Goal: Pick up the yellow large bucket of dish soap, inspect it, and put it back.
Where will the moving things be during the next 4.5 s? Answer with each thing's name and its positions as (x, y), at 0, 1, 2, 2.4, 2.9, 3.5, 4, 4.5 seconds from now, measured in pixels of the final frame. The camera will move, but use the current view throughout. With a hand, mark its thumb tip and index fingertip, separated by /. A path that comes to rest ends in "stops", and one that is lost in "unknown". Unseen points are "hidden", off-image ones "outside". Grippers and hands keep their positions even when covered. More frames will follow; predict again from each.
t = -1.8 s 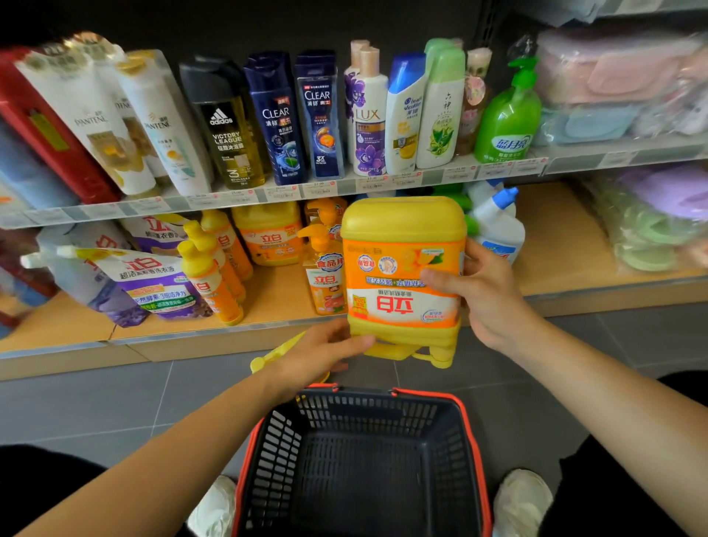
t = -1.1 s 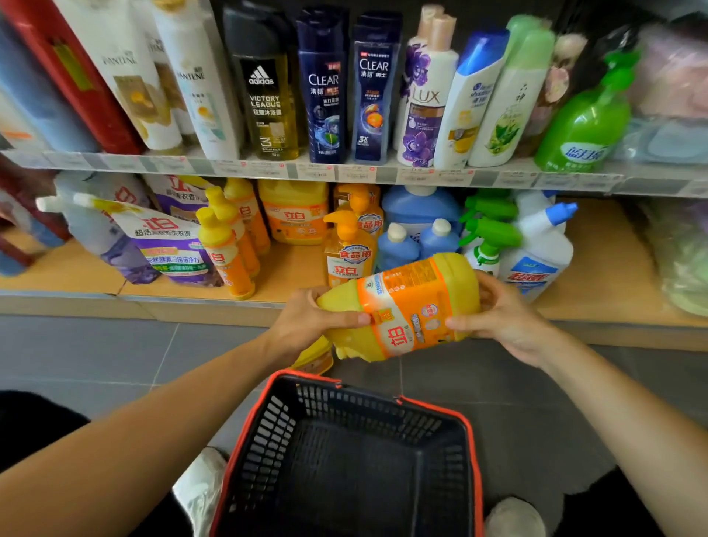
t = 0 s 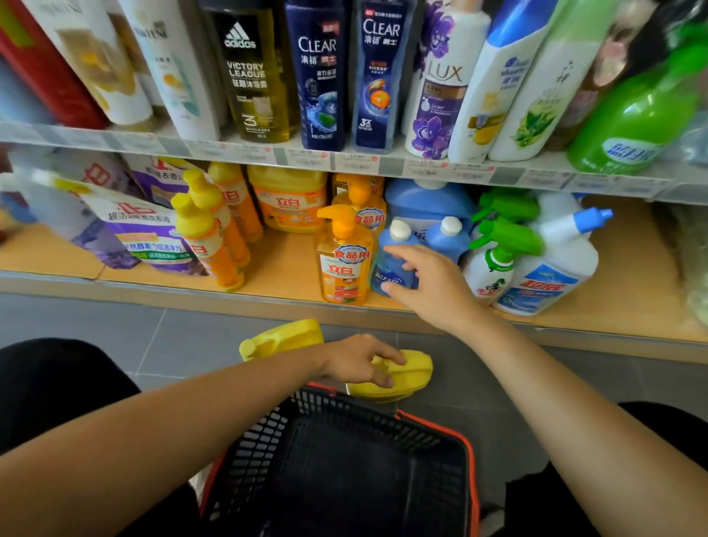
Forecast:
large yellow dish soap jug: (289, 199) (280, 192) (267, 238) (273, 237) (283, 277) (402, 389) (437, 446) (423, 458)
left hand: (391, 383)/(403, 360) (316, 219)/(304, 164) (288, 241)/(287, 244) (281, 230)/(279, 226) (281, 245)/(278, 257) (290, 281)/(304, 261) (386, 353)/(397, 334) (411, 379)/(416, 358)
right hand: (383, 285)/(386, 247) (334, 228)/(344, 197) (334, 232)/(343, 199) (337, 232)/(346, 195) (297, 281)/(308, 247) (392, 313)/(390, 324) (454, 389)/(466, 397) (428, 385)/(433, 369)

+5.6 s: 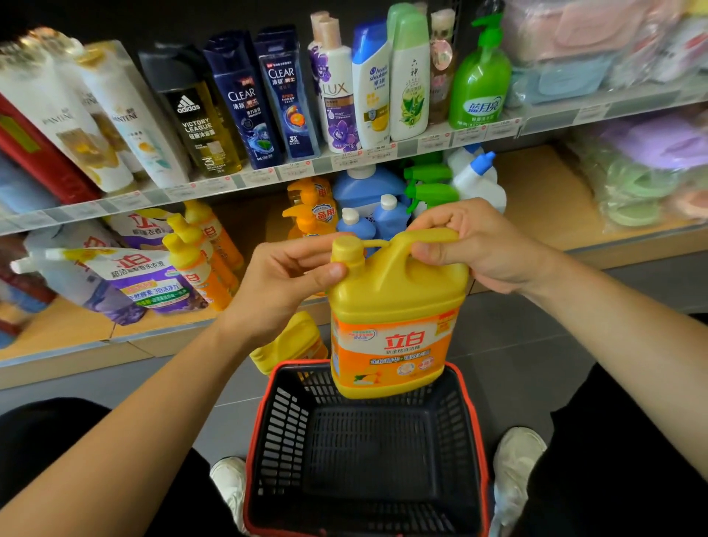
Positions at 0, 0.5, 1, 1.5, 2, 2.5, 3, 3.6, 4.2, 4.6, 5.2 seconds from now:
large yellow dish soap jug: (395, 316) (392, 299) (384, 312) (391, 306) (396, 277) (386, 243) (358, 223) (352, 218) (365, 279) (369, 289) (374, 302)
left hand: (343, 265)/(348, 237) (352, 263)/(348, 234) (362, 260)/(363, 262) (331, 246)/(358, 252) (351, 275)/(361, 257) (351, 296)/(345, 271) (326, 253)/(335, 243) (324, 252)/(315, 236) (361, 317)/(330, 245) (368, 332)/(353, 246) (363, 297)/(383, 278)
right hand: (417, 249)/(405, 244) (390, 258)/(394, 254) (386, 269)/(385, 261) (387, 263)/(389, 257) (421, 219)/(415, 212) (456, 182)/(474, 206) (401, 236)/(397, 225) (416, 216)/(401, 232) (385, 296)/(369, 216) (388, 327)/(371, 242) (364, 323)/(359, 257)

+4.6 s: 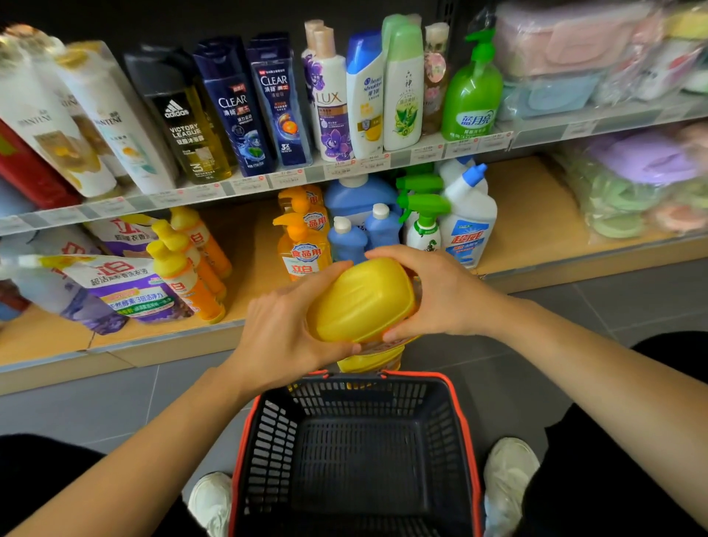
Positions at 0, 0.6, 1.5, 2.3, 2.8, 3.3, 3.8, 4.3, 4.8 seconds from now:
large yellow dish soap jug: (372, 360) (372, 360) (372, 360) (372, 360) (372, 360) (372, 360) (365, 345) (388, 344) (394, 341)
large yellow dish soap jug: (363, 303) (362, 318) (340, 295) (339, 268) (366, 252) (354, 239) (310, 280) (341, 303) (350, 323)
left hand: (361, 348)/(346, 259) (357, 312)/(378, 293) (338, 301)/(336, 264) (302, 271)/(312, 251) (334, 310)/(337, 285) (320, 287)/(310, 274) (318, 278)/(311, 275) (351, 303)/(350, 304) (361, 344)/(358, 314)
right hand: (381, 341)/(364, 255) (357, 339)/(353, 270) (377, 332)/(363, 255) (376, 314)/(370, 232) (401, 245)/(406, 201) (411, 240)/(410, 206) (378, 338)/(378, 320) (406, 339)/(392, 328) (413, 335)/(398, 325)

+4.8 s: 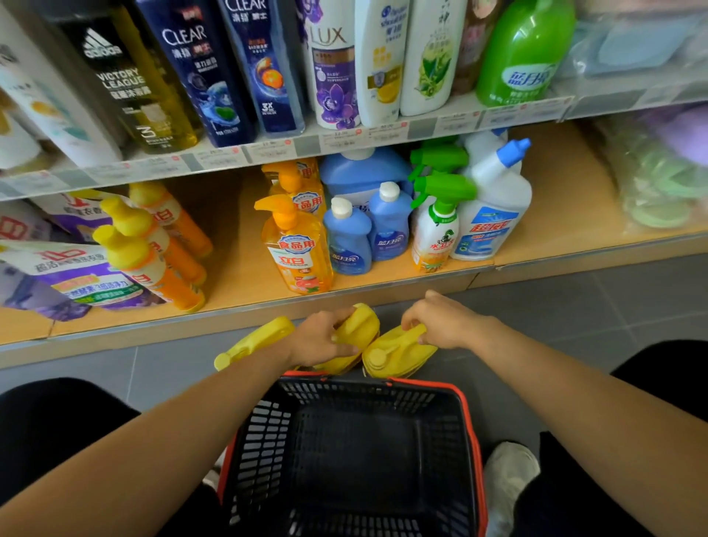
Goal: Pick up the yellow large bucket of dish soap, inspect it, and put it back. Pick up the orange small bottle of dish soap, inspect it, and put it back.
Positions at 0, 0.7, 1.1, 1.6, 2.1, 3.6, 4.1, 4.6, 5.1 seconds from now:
large yellow dish soap jug: (398, 353) (418, 359) stops
large yellow dish soap jug: (347, 338) (335, 395) stops
small orange dish soap bottle with yellow cap: (150, 269) (150, 269) (148, 273) (171, 299) (267, 349) (293, 369) (307, 391) (315, 385) (313, 377)
left hand: (359, 350)/(356, 311) (150, 263)/(94, 263) (151, 259)/(110, 253) (135, 276)/(115, 262) (217, 311)/(217, 266) (255, 304)/(253, 295) (303, 360)/(285, 316) (295, 402)/(293, 343) (277, 395)/(278, 351)
right hand: (418, 339)/(401, 325) (352, 359)/(337, 310) (349, 348)/(340, 314) (277, 356)/(278, 307) (275, 435)/(269, 358) (291, 428)/(296, 378) (284, 434)/(300, 357) (306, 418)/(314, 349) (309, 409)/(315, 345)

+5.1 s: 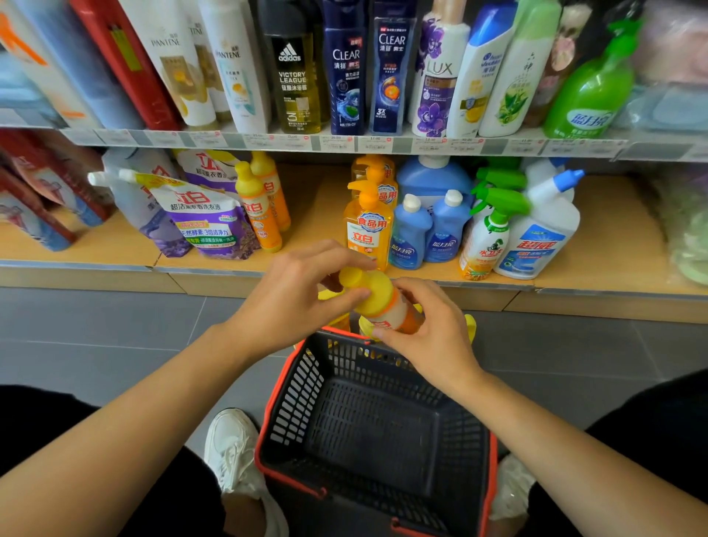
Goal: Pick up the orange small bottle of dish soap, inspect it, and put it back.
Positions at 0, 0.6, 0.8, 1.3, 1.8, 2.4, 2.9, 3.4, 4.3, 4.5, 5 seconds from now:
small orange dish soap bottle with yellow cap: (383, 302) (380, 337) (378, 327) (377, 329) (382, 324) (380, 342) (389, 327) (378, 348) (397, 308) (406, 294) (376, 294)
left hand: (369, 288)/(374, 262) (345, 242)/(365, 212) (346, 249)/(353, 217) (341, 239)/(357, 225) (353, 260)/(354, 231) (352, 267)/(368, 240) (372, 277)/(362, 249) (343, 257)/(359, 247) (370, 334)/(382, 314) (387, 367)/(391, 338) (363, 305)/(349, 266)
right hand: (373, 329)/(387, 282) (385, 325)/(351, 308) (368, 330)/(361, 292) (366, 335)/(368, 290) (362, 333)/(376, 283) (366, 360)/(359, 318) (358, 341)/(379, 297) (354, 348)/(361, 296) (385, 305)/(396, 269) (403, 289)/(407, 260) (391, 308)/(406, 278)

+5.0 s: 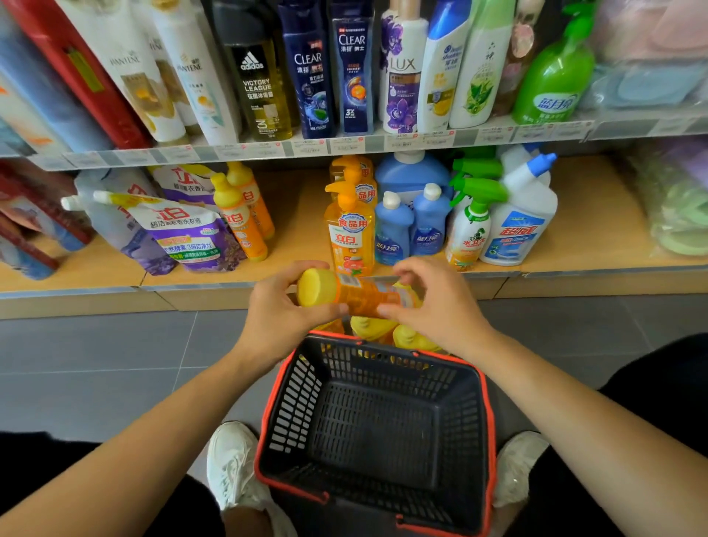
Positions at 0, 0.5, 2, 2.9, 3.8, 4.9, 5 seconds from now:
small orange dish soap bottle with yellow cap: (358, 295) (356, 309) (382, 285) (239, 268) (261, 334) stops
left hand: (346, 307)/(330, 269) (337, 276)/(338, 273) (366, 343)/(368, 317) (242, 257)/(223, 254) (267, 322)/(257, 310) (250, 209)/(220, 201) (251, 218)/(225, 209)
right hand: (375, 307)/(387, 275) (351, 342)/(348, 286) (376, 279)/(379, 263) (361, 324)/(355, 303) (354, 322)/(353, 306) (294, 303)/(298, 304) (294, 303)/(298, 304)

